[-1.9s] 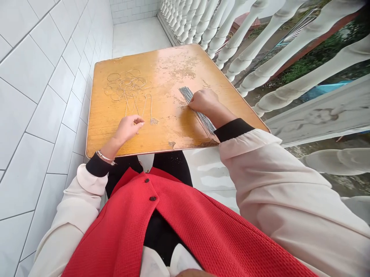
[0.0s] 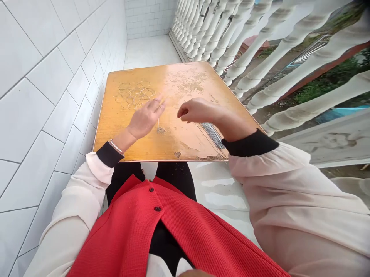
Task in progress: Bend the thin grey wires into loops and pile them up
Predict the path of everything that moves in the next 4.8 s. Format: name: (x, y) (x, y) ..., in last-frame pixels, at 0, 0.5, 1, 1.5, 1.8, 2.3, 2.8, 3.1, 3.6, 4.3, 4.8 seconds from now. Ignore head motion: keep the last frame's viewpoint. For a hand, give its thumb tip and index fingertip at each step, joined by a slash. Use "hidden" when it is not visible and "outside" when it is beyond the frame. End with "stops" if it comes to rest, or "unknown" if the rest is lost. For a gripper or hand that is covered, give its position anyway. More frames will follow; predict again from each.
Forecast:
thin grey wire: (177, 115) (147, 110) (144, 113) (144, 109) (146, 102) (150, 95) (152, 95) (151, 95) (151, 98) stops
left hand: (152, 112)/(162, 107) (137, 104)/(141, 107) (129, 101)/(134, 99) (136, 100)/(134, 106) (137, 99)/(139, 103) (142, 92)/(145, 96) (146, 89)/(146, 94) (146, 84)/(145, 99) (151, 92)/(147, 103) (145, 102)/(147, 104) (147, 105)/(149, 106)
right hand: (185, 119)/(179, 120) (149, 113)/(150, 115) (145, 116)/(146, 117) (145, 111)/(146, 113) (147, 103)/(149, 108) (152, 92)/(151, 98) (154, 92)/(152, 98) (153, 94)/(152, 99) (151, 96)/(150, 102) (153, 98)/(151, 103) (153, 103)/(150, 105)

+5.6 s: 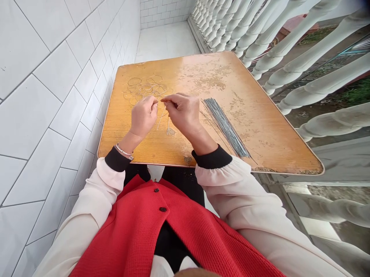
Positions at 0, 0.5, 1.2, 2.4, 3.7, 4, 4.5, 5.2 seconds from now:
thin grey wire: (160, 100) (161, 100) (163, 105) (164, 111) (167, 108) stops
left hand: (154, 105)/(156, 109) (153, 104)/(152, 105) (159, 99)/(159, 107) (157, 113)/(152, 115) (155, 104)/(153, 100) (158, 102)/(158, 109) (164, 100)/(163, 108) (161, 102)/(158, 110)
right hand: (165, 102)/(160, 104) (164, 102)/(163, 100) (164, 106)/(164, 109) (163, 105)/(166, 108) (166, 104)/(170, 111) (164, 106)/(168, 112) (161, 107)/(166, 114) (166, 104)/(167, 110)

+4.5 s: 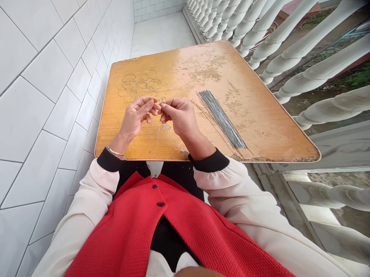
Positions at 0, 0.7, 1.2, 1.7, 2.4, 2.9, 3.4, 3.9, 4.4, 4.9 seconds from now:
left hand: (157, 96)/(157, 104) (155, 97)/(152, 106) (152, 99)/(151, 105) (155, 102)/(153, 106) (155, 96)/(154, 111) (154, 93)/(151, 109) (156, 106)/(154, 111) (156, 106)/(153, 107) (154, 109)/(154, 108) (157, 107)/(155, 110)

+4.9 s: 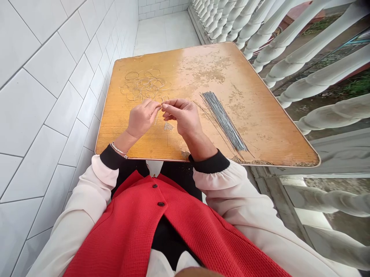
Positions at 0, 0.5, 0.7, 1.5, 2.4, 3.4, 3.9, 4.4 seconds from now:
right hand: (159, 105)/(163, 107) (163, 107)/(161, 107) (163, 107)/(162, 110) (163, 101)/(167, 98) (162, 105)/(165, 109) (159, 98)/(166, 104) (160, 104)/(169, 105) (159, 106)/(166, 107)

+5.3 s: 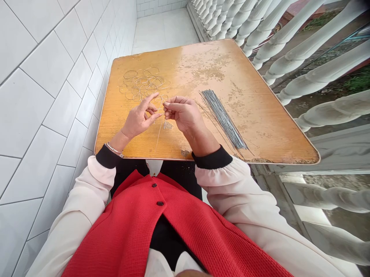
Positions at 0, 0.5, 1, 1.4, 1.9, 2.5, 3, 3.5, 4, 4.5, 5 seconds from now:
left hand: (160, 115)/(159, 97) (154, 114)/(159, 100) (157, 116)/(160, 101) (158, 113)/(158, 102) (160, 115)/(157, 104) (157, 99)/(153, 107) (157, 100)/(153, 107) (158, 97)/(153, 106) (157, 95)/(153, 104) (157, 104)/(157, 106) (155, 105)/(155, 108)
right hand: (160, 105)/(167, 107) (157, 107)/(164, 108) (154, 103)/(162, 110) (153, 108)/(161, 114) (154, 110)/(162, 115) (156, 106)/(162, 110) (159, 107)/(163, 109) (159, 106)/(164, 110) (157, 105)/(161, 109) (158, 104)/(161, 107) (158, 108)/(162, 111)

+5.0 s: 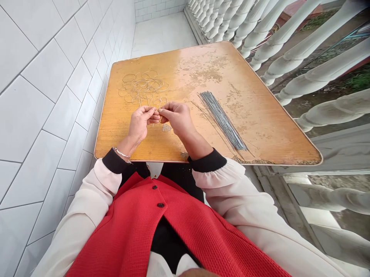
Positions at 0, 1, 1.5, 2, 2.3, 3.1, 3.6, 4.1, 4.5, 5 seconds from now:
left hand: (154, 108)/(154, 110) (159, 106)/(157, 113) (159, 108)/(157, 114) (157, 114)/(158, 94) (158, 112)/(161, 103) (159, 110)/(156, 102) (156, 104)/(155, 112) (156, 110)/(157, 116) stops
right hand: (157, 110)/(161, 114) (158, 108)/(157, 110) (156, 109)/(157, 114) (161, 112)/(159, 114) (159, 112)/(159, 116) (156, 108)/(159, 112) (155, 110)/(157, 109) (155, 113)/(157, 113) (155, 113)/(157, 109) (155, 114)/(155, 103)

